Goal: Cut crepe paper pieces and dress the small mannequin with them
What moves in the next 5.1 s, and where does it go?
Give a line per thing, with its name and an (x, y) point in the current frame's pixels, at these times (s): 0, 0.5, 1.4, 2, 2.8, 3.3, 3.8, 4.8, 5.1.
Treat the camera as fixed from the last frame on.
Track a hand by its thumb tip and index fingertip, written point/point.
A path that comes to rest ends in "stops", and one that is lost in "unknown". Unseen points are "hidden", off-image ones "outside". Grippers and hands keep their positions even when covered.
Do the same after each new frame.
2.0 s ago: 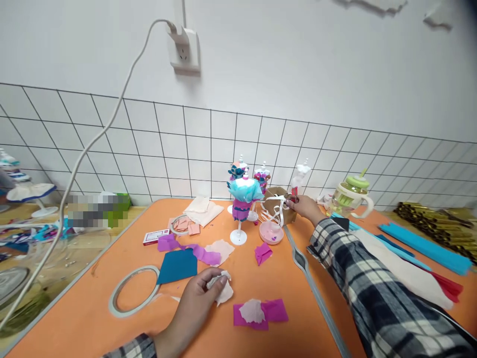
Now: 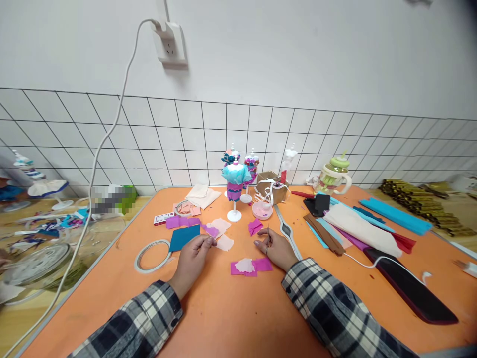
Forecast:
small metal scissors: hidden hidden hidden (271, 223) (232, 239) (233, 238) (234, 241) (235, 246) (236, 247)
long purple crepe paper strip: (195, 224) (191, 233) (198, 227) (198, 227) (202, 227) (202, 227) (203, 228) stops
left hand: (213, 238)/(215, 244) (236, 255)/(239, 268) (239, 274)/(243, 265) (233, 254)/(236, 255) (232, 245)/(230, 257) (234, 246)/(231, 256) (234, 246)/(235, 252) (235, 250)/(235, 256) (234, 251)/(234, 258)
right hand: (257, 241)/(259, 236) (242, 260)/(237, 253) (277, 180)/(280, 184) (262, 226)/(264, 225) (236, 243)/(231, 232) (236, 246)/(234, 226) (236, 247)/(230, 226) (231, 253)/(230, 226) (230, 255)/(229, 226)

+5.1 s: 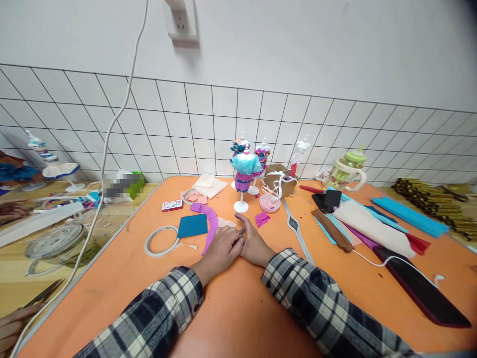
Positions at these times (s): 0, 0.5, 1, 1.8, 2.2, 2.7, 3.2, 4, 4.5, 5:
small metal scissors: (242, 237) (244, 244) (243, 244) (241, 247) (240, 242) (235, 242) (229, 242) (251, 229) (241, 229) (242, 228)
long purple crepe paper strip: (212, 220) (213, 219) (214, 218) (212, 220) (213, 220) (213, 220) (217, 216) (227, 208) stops
left hand: (241, 241)/(241, 248) (248, 264)/(246, 250) (246, 261)/(243, 253) (234, 265)/(236, 262) (231, 257)/(240, 252) (239, 244)/(242, 244) (228, 231)/(225, 243) (234, 246)/(237, 237) (237, 248)/(238, 250) (228, 241)/(232, 242)
right hand: (237, 244)/(236, 216) (231, 251)/(239, 216) (231, 251)/(236, 217) (232, 258)/(234, 220) (239, 251)/(235, 226) (239, 257)/(237, 221) (231, 263)/(227, 228) (257, 234)/(250, 225) (245, 230)/(241, 229) (252, 246)/(249, 243)

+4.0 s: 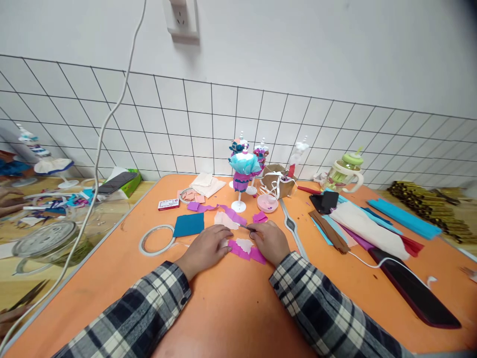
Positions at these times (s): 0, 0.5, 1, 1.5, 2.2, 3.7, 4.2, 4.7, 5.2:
pale pink crepe paper piece: hidden hidden hidden hidden (211, 237) (211, 237) (215, 235) (232, 241) (234, 237)
pale pink crepe paper petal: (244, 245) (244, 245) (245, 240) (253, 232) (255, 232) (251, 238) (246, 243) (246, 251) (247, 254)
flat magenta crepe paper strip: (250, 253) (250, 253) (250, 253) (246, 243) (235, 247) (202, 212) stops
left hand: (231, 246)/(234, 237) (233, 248)/(234, 250) (224, 241)/(228, 242) (228, 242)/(232, 239) (216, 224)/(217, 224) (200, 218)/(207, 212) (211, 240)/(212, 242) (222, 251)/(229, 248) (225, 249)/(231, 242)
right hand: (253, 234)/(247, 226) (242, 230)/(237, 229) (249, 246)/(246, 243) (256, 235)/(253, 230) (244, 261)/(242, 257) (252, 244)/(250, 242) (248, 251)/(244, 249) (246, 252)/(240, 247) (244, 259)/(238, 247)

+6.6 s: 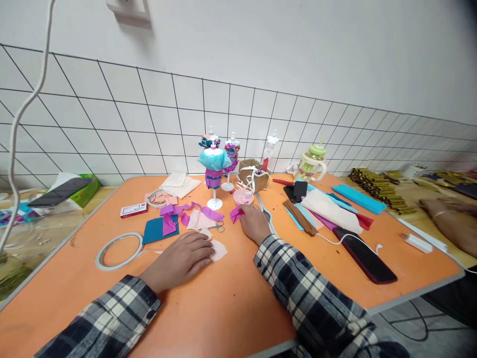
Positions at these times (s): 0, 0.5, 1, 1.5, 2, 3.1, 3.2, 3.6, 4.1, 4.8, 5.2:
small metal scissors: (216, 227) (216, 227) (216, 227) (216, 227) (216, 227) (216, 227) (217, 227) (219, 227) (225, 228) (224, 260) (220, 264)
crumpled magenta crepe paper piece: (236, 214) (242, 205) (206, 230) (209, 228) (211, 249) (190, 249) (185, 248) (188, 242) (192, 244) (197, 247) (203, 253)
left hand: (209, 260)/(217, 254) (209, 259)/(216, 255) (207, 237)/(204, 236) (196, 232)/(195, 240) (205, 240)/(204, 224) (196, 231)/(200, 237) (196, 232)/(199, 236) (199, 233)/(198, 231) unknown
right hand: (242, 216)/(238, 210) (246, 208)/(243, 206) (215, 233)/(211, 231) (225, 223)/(224, 222) (216, 230)/(216, 229) (221, 227)/(219, 226) (222, 229)/(219, 227) (229, 234)/(227, 235) (233, 234)/(230, 231) (221, 273)/(223, 271) (221, 283)/(225, 277)

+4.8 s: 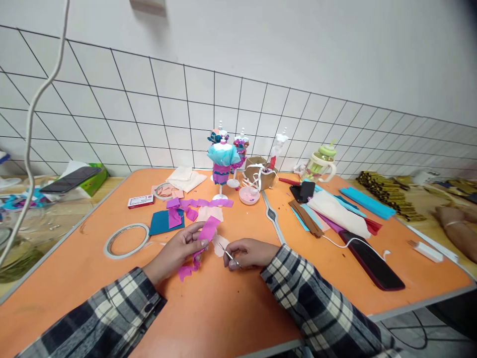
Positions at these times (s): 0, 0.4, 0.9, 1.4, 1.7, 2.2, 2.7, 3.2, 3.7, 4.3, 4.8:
small metal scissors: (229, 256) (225, 259) (226, 260) (225, 259) (225, 258) (226, 262) (227, 267) (227, 266) (229, 269) stops
crumpled magenta crepe paper piece: (203, 242) (208, 248) (209, 249) (210, 249) (208, 253) (210, 254) (210, 263) (209, 262) (211, 267) (211, 271) (204, 269)
left hand: (210, 241)/(212, 224) (216, 252)/(220, 237) (217, 255)/(223, 236) (216, 256)/(221, 235) (215, 249)/(219, 230) (216, 253)/(217, 225) (217, 259)/(220, 229) (216, 258)/(219, 249) (220, 262)/(214, 267) (219, 261)/(216, 269) (218, 254)/(209, 265)
right hand: (226, 269)/(227, 267) (226, 278)/(229, 272) (225, 281)/(229, 272) (224, 279)/(226, 270) (224, 277)/(227, 269) (227, 280)/(228, 274) (229, 286)/(229, 280) (231, 286)/(226, 278) (233, 283)/(224, 281) stops

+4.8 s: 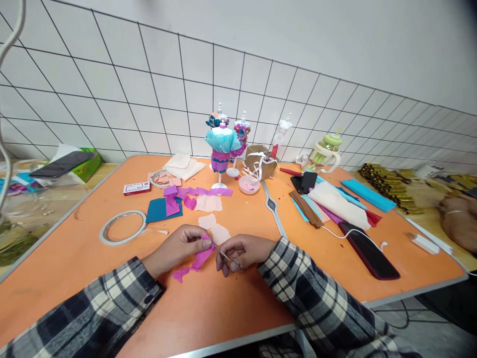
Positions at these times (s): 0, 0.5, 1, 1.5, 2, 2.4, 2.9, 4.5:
crumpled magenta crepe paper piece: (201, 258) (200, 250) (202, 250) (206, 253) (204, 251) (206, 252) (209, 253) (208, 249)
left hand: (216, 242)/(206, 253) (216, 244)/(213, 244) (216, 246)/(210, 256) (220, 252)/(210, 258) (217, 242)/(215, 249) (217, 248)/(211, 256) (219, 254)/(213, 261) (219, 242)/(208, 258)
right hand: (230, 274)/(219, 272) (229, 271)/(220, 266) (230, 273)/(219, 270) (236, 274)/(224, 271) (231, 273)/(220, 267) (231, 272)/(224, 271) (230, 275)/(220, 274) (226, 257)/(217, 263)

